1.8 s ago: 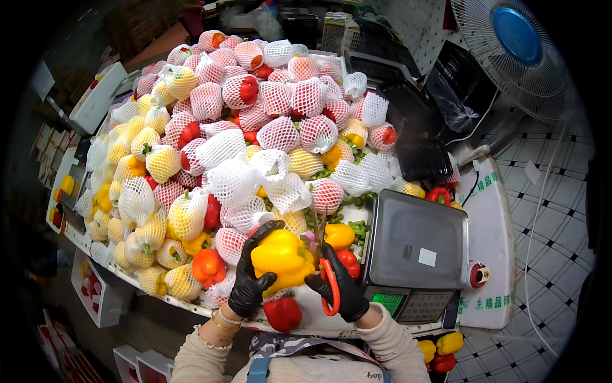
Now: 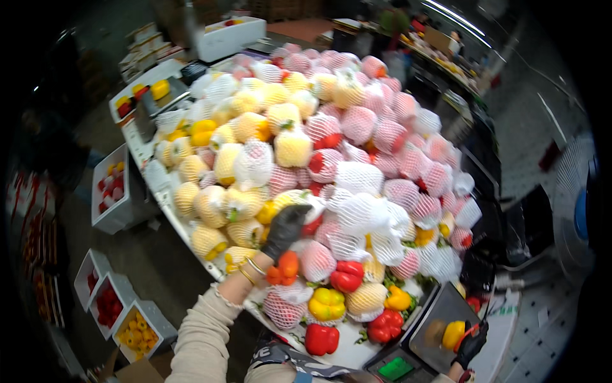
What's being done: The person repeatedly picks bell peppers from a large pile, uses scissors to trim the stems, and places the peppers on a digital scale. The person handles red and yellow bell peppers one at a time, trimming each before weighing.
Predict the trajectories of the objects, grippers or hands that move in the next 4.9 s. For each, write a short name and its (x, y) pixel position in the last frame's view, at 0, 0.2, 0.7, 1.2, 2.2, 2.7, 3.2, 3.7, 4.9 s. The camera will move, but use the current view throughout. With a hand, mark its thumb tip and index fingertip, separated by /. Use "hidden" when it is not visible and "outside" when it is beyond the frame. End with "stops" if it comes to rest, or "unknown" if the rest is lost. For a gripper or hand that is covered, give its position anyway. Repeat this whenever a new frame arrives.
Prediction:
orange-handled scissors: (472, 328) (476, 338) (452, 325) (375, 236) (410, 247) (358, 293) (354, 284) (383, 283) (212, 311)
red bell pepper: (325, 166) (325, 166) (333, 168) (340, 224) (276, 256) (287, 232) (302, 228) (348, 282) (187, 334)
white foam net sleeve: (327, 166) (327, 166) (333, 167) (344, 220) (360, 247) (308, 279) stops
left hand: (304, 217)/(308, 210) (333, 185)/(336, 161) (339, 166)/(331, 149) (322, 236)/(323, 204) (295, 276)/(295, 253) (287, 255)/(286, 231) (309, 249)/(305, 228) (324, 308)/(337, 245) (176, 335)/(184, 323)
right hand: (470, 329)/(483, 323) (467, 338)/(487, 333) (437, 326)/(462, 312) (333, 260)/(373, 210) (380, 251)/(399, 229) (338, 304)/(353, 279) (340, 289)/(351, 276) (351, 306)/(353, 266) (211, 324)/(199, 296)

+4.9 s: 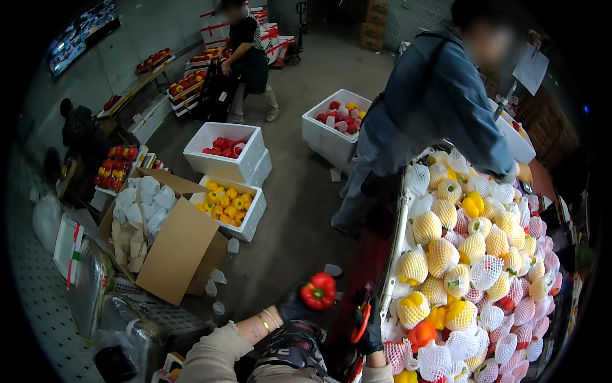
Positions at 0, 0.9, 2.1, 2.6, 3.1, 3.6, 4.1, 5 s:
orange-handled scissors: (366, 308) (397, 365) outside outside outside outside outside outside
orange-red bell pepper: (522, 307) (522, 307) (522, 307) (519, 308) (489, 369) (466, 379) (478, 381) (481, 371)
white foam net sleeve: (522, 307) (522, 307) (522, 307) (517, 306) (485, 362) (484, 376) stops
left hand: (310, 281)/(327, 283) (379, 257)/(385, 259) (516, 337)/(537, 321) (506, 313)/(528, 316) (482, 362)/(496, 356) (459, 363)/(472, 354) outside/(495, 366) (460, 382)/(492, 347)
right hand: (353, 313)/(371, 290) (394, 364)/(401, 352) outside outside outside outside outside/(471, 382) outside

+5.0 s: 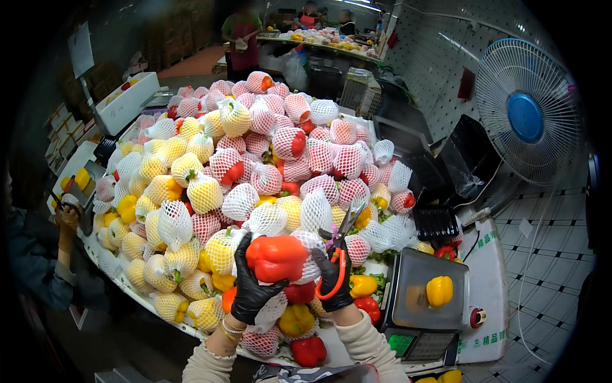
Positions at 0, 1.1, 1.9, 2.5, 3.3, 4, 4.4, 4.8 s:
orange-handled scissors: (338, 249) (303, 260) (279, 276) (197, 367) (268, 335) (346, 323) (347, 317) (364, 291)
orange-red bell pepper: (277, 259) (269, 259) (231, 292) outside hidden hidden hidden hidden
red bell pepper in foam net: (289, 143) (289, 143) (289, 143) (289, 143) (289, 143) (289, 143) (288, 140) (272, 152)
left hand: (292, 282)/(250, 235) (232, 259)/(266, 249) (220, 293)/(246, 272) outside/(186, 382) (173, 310)/(182, 304) (303, 153)/(287, 128) (304, 148)/(299, 128) (328, 169)/(331, 145)
right hand: (315, 253)/(322, 238) (277, 275)/(301, 240) (262, 284)/(261, 251) (195, 372)/(186, 362) (258, 339)/(255, 329) (333, 321)/(337, 309) (335, 316)/(340, 304) (349, 312)/(350, 301)

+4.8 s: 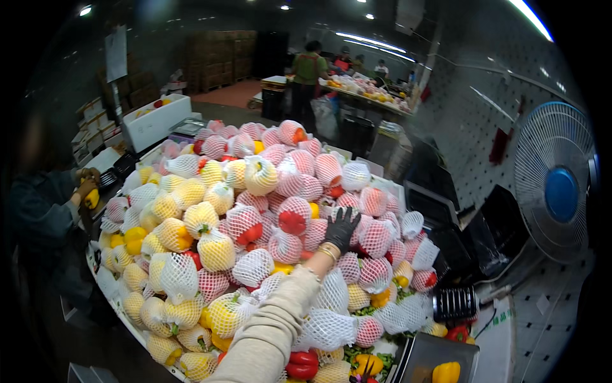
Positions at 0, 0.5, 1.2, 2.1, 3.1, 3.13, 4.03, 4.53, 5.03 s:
orange-handled scissors: (366, 374) (377, 366) (303, 362) outside outside outside outside outside (451, 368)
red bell pepper: (350, 230) (341, 232) (268, 365) outside outside outside (421, 376) stops
white foam net sleeve: (350, 230) (342, 227) (262, 339) (301, 373) (342, 378) (342, 378) (363, 333) (370, 283) hidden
left hand: (348, 239)/(355, 213) (349, 238)/(341, 211) (240, 347)/(242, 332) outside/(217, 373) outside/(279, 372) outside/(296, 372) (337, 333)/(353, 325) (361, 344)/(376, 318) outside
right hand: outside/(350, 382) (368, 381)/(366, 372) outside/(282, 352) outside/(333, 382) outside outside outside outside (438, 369)/(459, 357)

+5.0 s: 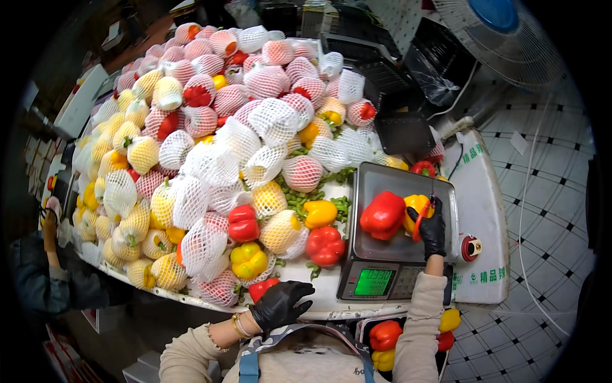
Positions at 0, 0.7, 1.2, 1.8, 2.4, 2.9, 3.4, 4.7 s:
orange-handled scissors: (426, 210) (335, 284) (329, 278) (250, 219) (275, 207) (276, 222) (238, 246) (428, 222)
small yellow bell pepper: (416, 212) (323, 289) stops
large yellow bell pepper: (164, 206) (164, 206) (167, 194) (223, 238) (232, 227) (178, 213) (201, 227) (423, 233)
white foam net sleeve: (164, 204) (164, 204) (167, 190) (206, 202) (232, 193) (257, 197) stops
left hand: (309, 306)/(313, 291) (205, 257)/(202, 239) (179, 209)/(159, 186) (200, 221)/(198, 203) (238, 257)/(201, 205) (148, 232)/(172, 207) (180, 252)/(190, 221) (335, 230)/(346, 226)
right hand: (408, 211)/(431, 198) (318, 299)/(340, 269) (312, 290)/(341, 262) (226, 263)/(235, 195) (255, 215)/(265, 197) (264, 224)/(277, 196) (226, 252)/(229, 227) (411, 230)/(439, 217)

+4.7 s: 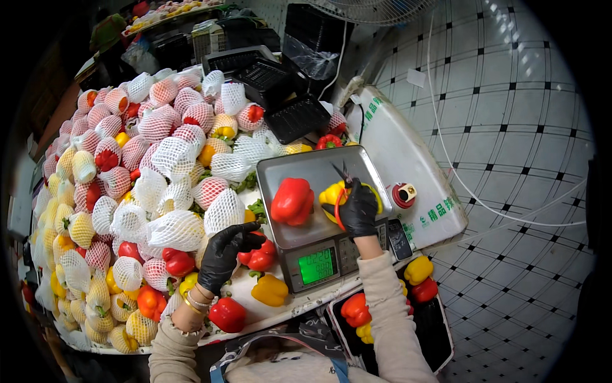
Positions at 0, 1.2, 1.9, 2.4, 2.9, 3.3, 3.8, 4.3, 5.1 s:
orange-handled scissors: (344, 190) (347, 196) (271, 265) (260, 270) (227, 283) (172, 266) (184, 258) (188, 243) (169, 287)
large yellow bell pepper: (346, 202) (333, 197) (255, 274) (243, 284) (235, 286) (235, 286) (235, 286) (235, 286) hidden
large yellow bell pepper: (96, 297) (96, 297) (96, 297) (96, 297) (97, 287) (149, 283) (166, 272) (133, 283) (134, 286)
white foam net sleeve: (96, 297) (96, 297) (96, 297) (96, 297) (96, 288) (142, 287) (157, 237) (158, 248) (137, 212)
left hand: (243, 234)/(255, 226) (298, 219)/(294, 174) (217, 322)/(218, 315) (113, 305)/(91, 298) (108, 298)/(87, 283) (162, 313)/(129, 271) (167, 279)/(152, 262) (136, 298)/(123, 271) (140, 312)/(130, 287)
right hand: (331, 205)/(353, 181) (330, 200)/(349, 175) (256, 293)/(264, 246) (253, 281)/(259, 251) (223, 298)/(214, 266) (160, 292)/(154, 271) (172, 290)/(166, 255) (176, 253)/(176, 223) (164, 300)/(156, 273)

